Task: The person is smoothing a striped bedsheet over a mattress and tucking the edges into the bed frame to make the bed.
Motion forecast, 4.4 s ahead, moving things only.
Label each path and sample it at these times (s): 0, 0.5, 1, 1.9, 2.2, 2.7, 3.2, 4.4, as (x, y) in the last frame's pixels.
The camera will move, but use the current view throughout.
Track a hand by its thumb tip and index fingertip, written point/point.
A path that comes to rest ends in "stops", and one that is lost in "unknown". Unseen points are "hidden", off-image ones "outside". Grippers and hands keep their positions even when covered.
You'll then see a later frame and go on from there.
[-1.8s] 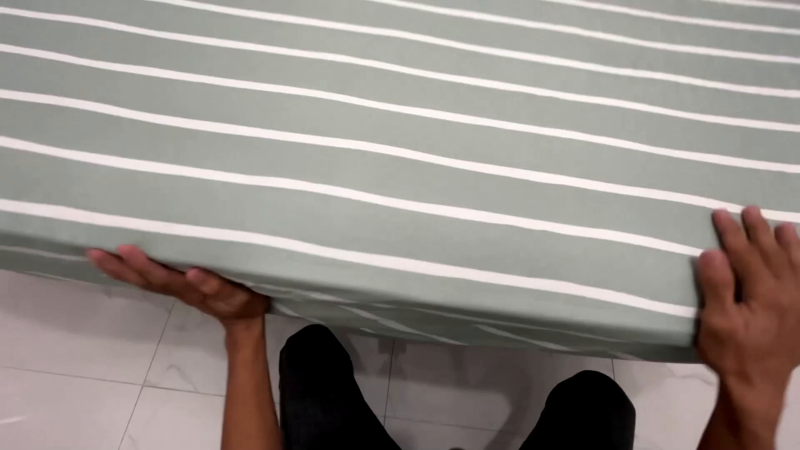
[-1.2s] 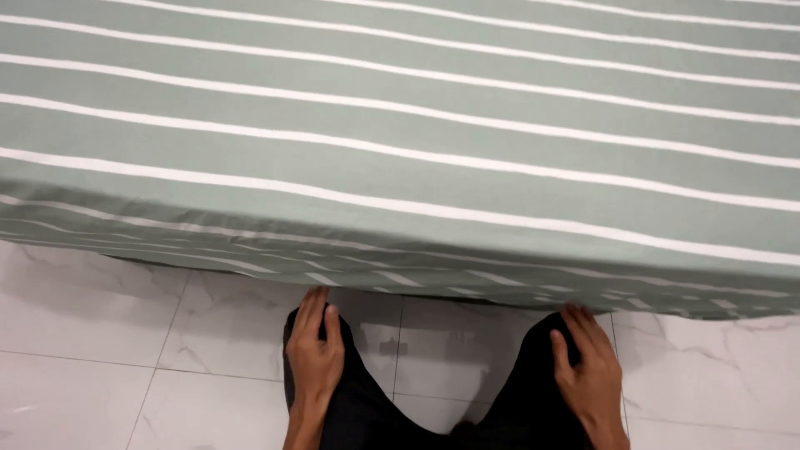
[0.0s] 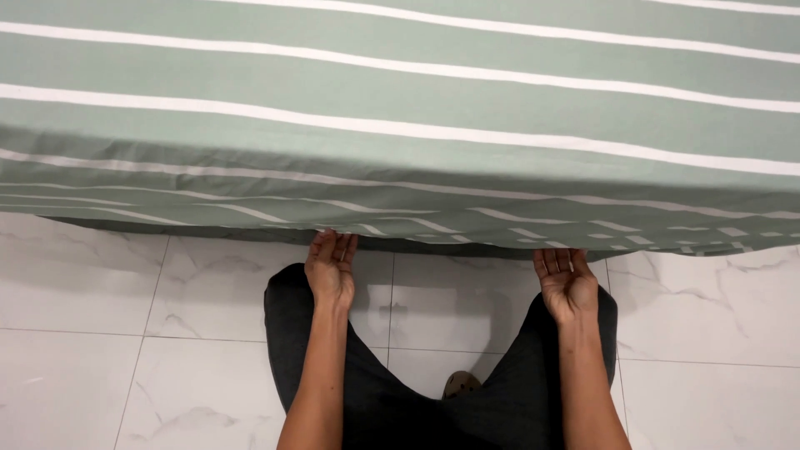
green bedsheet with white stripes: (400, 125) (389, 124) (391, 116) (381, 88) (391, 80) (428, 41) (422, 50) (445, 86)
left hand: (330, 232)/(330, 232) (312, 225)/(308, 225) (308, 236)/(307, 237) (318, 224)/(316, 219) (323, 215)/(323, 204) (319, 228)/(311, 219) (332, 233)/(343, 223) (472, 190)/(459, 125)
right hand: (578, 248)/(570, 243) (580, 242)/(576, 238) (586, 247)/(578, 238) (574, 224)/(571, 212) (572, 216)/(572, 207) (557, 238)/(562, 227) (572, 244)/(576, 237) (723, 149)/outside

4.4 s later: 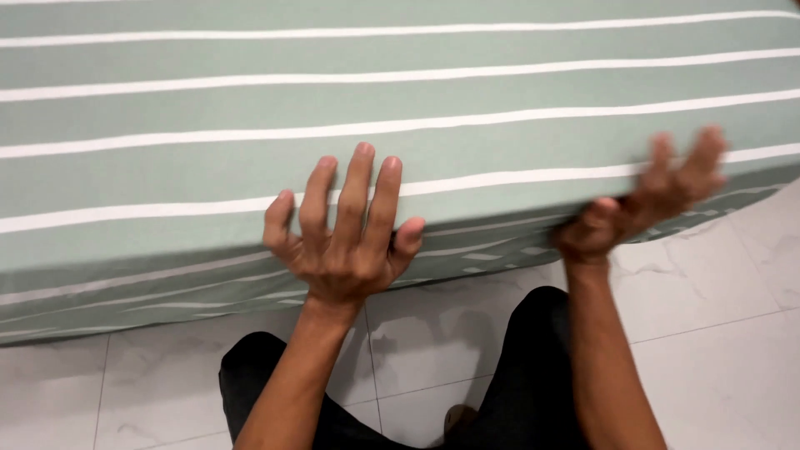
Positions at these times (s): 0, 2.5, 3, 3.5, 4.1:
green bedsheet with white stripes: (375, 125) (371, 116) (417, 3) (376, 58) (259, 158)
left hand: (419, 224)/(393, 163) (346, 213)/(329, 173) (378, 242)/(373, 242) (209, 271)/(144, 282) (310, 241)/(249, 200)
right hand: (638, 138)/(704, 138) (491, 173)/(492, 143) (519, 229)/(586, 195) (679, 212)/(670, 200) (357, 239)/(366, 193)

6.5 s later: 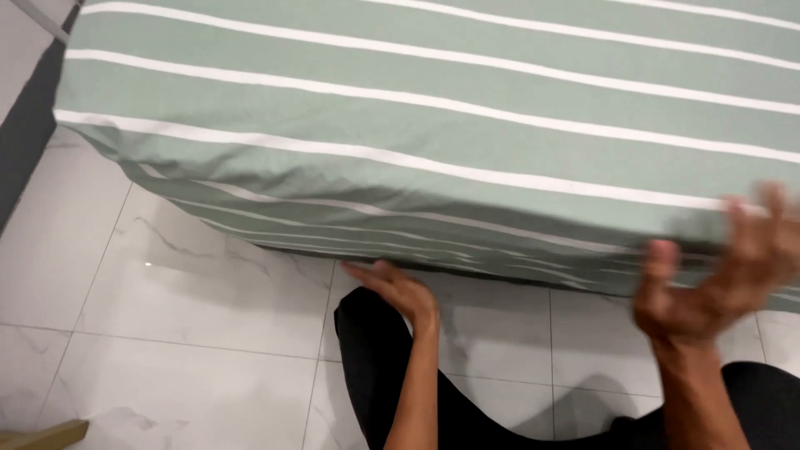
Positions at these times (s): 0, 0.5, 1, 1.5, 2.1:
green bedsheet with white stripes: (431, 131) (394, 99) (459, 92) (615, 41) (503, 46)
left hand: (375, 269)/(346, 271) (349, 217)/(273, 199) (292, 249)/(265, 244) (444, 148)/(440, 109) (260, 215)/(204, 206)
right hand: (620, 235)/(677, 186) (443, 190)/(459, 123) (411, 216)/(454, 119) (441, 203)/(465, 121) (431, 221)/(462, 119)

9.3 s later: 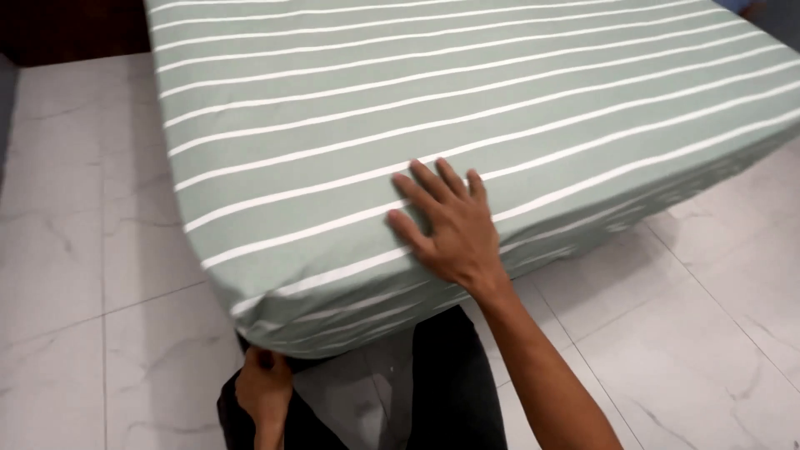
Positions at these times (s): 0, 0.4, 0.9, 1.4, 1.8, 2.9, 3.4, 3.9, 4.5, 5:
green bedsheet with white stripes: (412, 131) (396, 117) (385, 116) (389, 113) (392, 113) (387, 111) (387, 110) (409, 95) (442, 78) (404, 47)
left hand: (273, 350)/(275, 363) (215, 336)/(207, 330) (231, 320)/(223, 328) (230, 321)/(227, 328) (230, 320)/(224, 322) unknown
right hand: (387, 222)/(388, 176) (405, 330)/(401, 325) (423, 310)/(443, 312) (432, 310)/(430, 310) (429, 311)/(428, 308) (427, 313)/(427, 312) (432, 308)/(435, 308) (359, 189)/(351, 157) (323, 195)/(316, 150) (324, 190)/(315, 152)

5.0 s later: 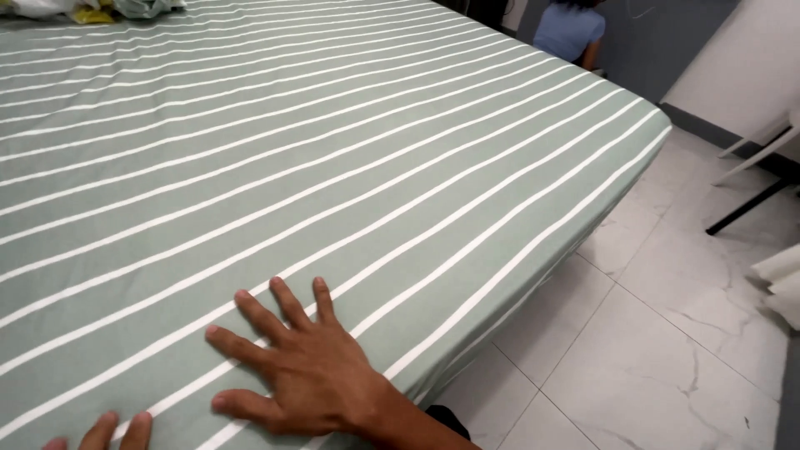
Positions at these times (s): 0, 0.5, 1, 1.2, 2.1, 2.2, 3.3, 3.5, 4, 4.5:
green bedsheet with white stripes: (294, 181) (206, 188) (144, 159) (140, 157) (261, 142) (258, 142) (185, 143) (190, 145) (173, 143) (145, 155)
left hand: (175, 438)/(162, 415) (257, 430)/(250, 340) outside/(257, 394) outside/(216, 415) outside/(244, 411) outside/(241, 411) (291, 240)/(335, 219) (290, 244)/(335, 221) (256, 265)/(301, 232) (200, 307)/(250, 257)
right hand: (216, 404)/(206, 330) (218, 346)/(255, 284) (232, 337)/(274, 281) (225, 340)/(274, 281) (224, 347)/(258, 289) (224, 345)/(258, 288) (256, 318)/(310, 285) (255, 318)/(312, 284) (236, 319)/(302, 281) (154, 351)/(246, 288)

